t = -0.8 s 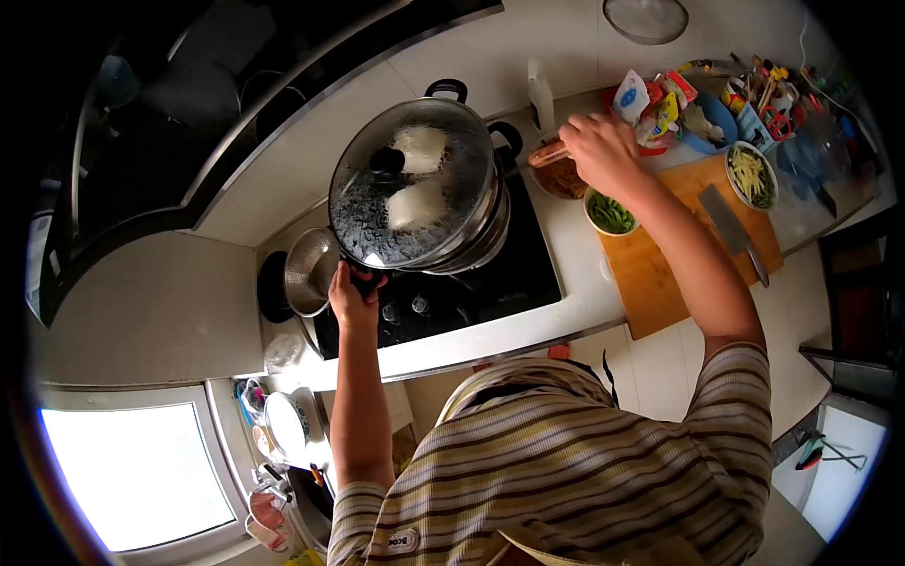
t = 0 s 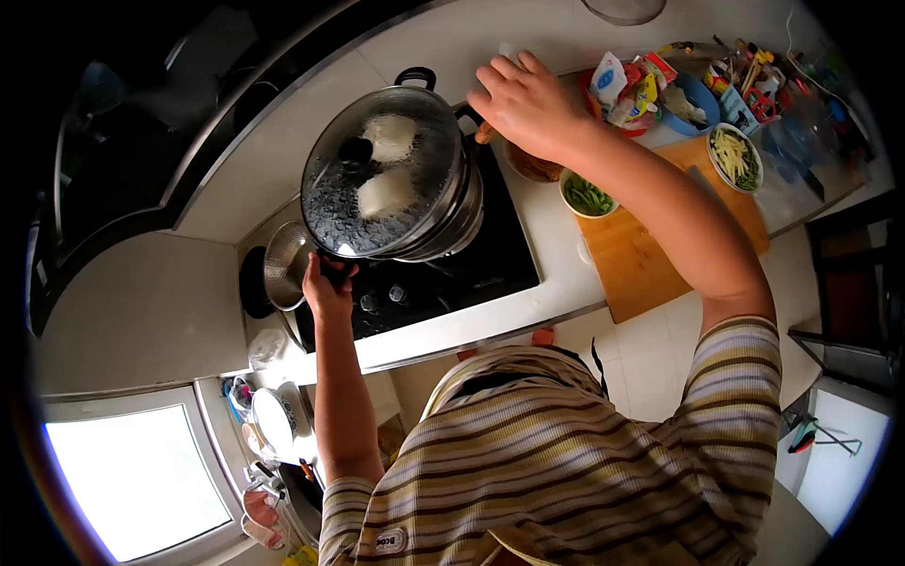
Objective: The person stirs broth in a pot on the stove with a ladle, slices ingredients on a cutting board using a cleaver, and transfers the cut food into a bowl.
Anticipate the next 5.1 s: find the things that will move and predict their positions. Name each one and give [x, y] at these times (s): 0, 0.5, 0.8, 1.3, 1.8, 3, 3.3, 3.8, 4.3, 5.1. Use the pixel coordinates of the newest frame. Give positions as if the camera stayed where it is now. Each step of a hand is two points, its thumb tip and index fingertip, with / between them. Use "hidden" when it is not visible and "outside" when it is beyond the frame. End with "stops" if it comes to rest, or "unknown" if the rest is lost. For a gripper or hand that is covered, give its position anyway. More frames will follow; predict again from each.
steel cleaver: [712, 208] [712, 208] [712, 208] [712, 208] [712, 208] [693, 207] [672, 218] [658, 195] [637, 199] [753, 254]
pile of pale sliced food strips: hidden [663, 213] [663, 213] [663, 213] [663, 213] [663, 213] [660, 211] [644, 189] hidden hidden
left hand: [309, 255]/[325, 258] [306, 275]/[322, 275] [388, 319]/[393, 332] [454, 410]/[454, 394] [597, 411]/[604, 382] [688, 227]/[671, 191] [692, 209]/[667, 185] [667, 192]/[656, 174] [603, 180]/[594, 171] [651, 233]/[648, 228]
right hand: [502, 109]/[493, 100] [662, 235]/[666, 251] [611, 358]/[619, 374] [558, 440]/[567, 440] [677, 423]/[678, 419] [710, 219]/[714, 213] [686, 246]/[683, 232] [676, 233]/[669, 220] [652, 219]/[643, 209] [759, 270]/[761, 271]

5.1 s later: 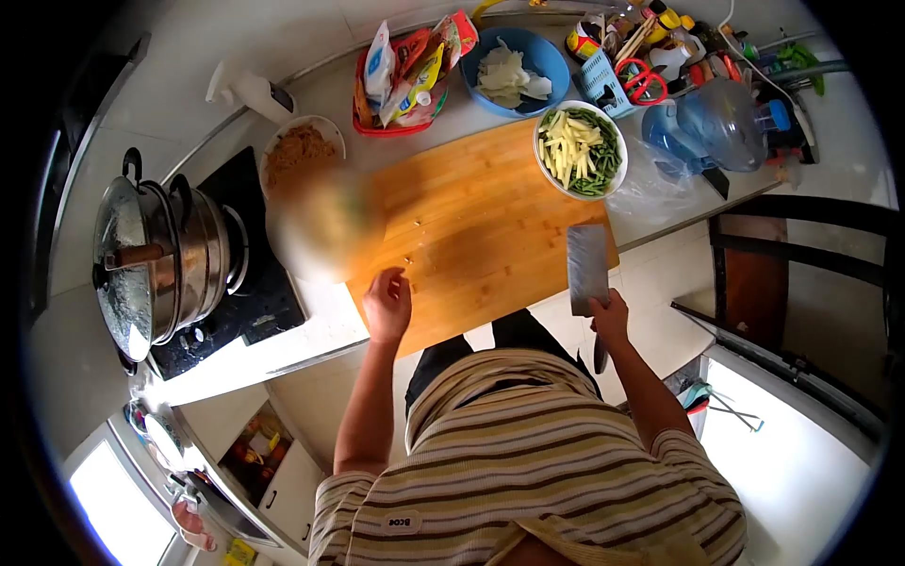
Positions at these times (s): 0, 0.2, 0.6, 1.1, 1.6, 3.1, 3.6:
steel cleaver: [588, 276] [546, 247] [442, 250] [454, 185] [473, 240] [480, 247] [451, 292]
left hand: [403, 280]/[401, 273] [407, 294]/[409, 292] [388, 320]/[391, 316] [383, 333]/[386, 330] [376, 328]/[379, 324] [398, 332]/[359, 310] unknown
right hand: [592, 300]/[596, 300] [549, 271]/[554, 267] [470, 265]/[484, 257] [466, 197]/[476, 191] [501, 258]/[516, 250] [504, 265]/[510, 261] [463, 315]/[469, 312]

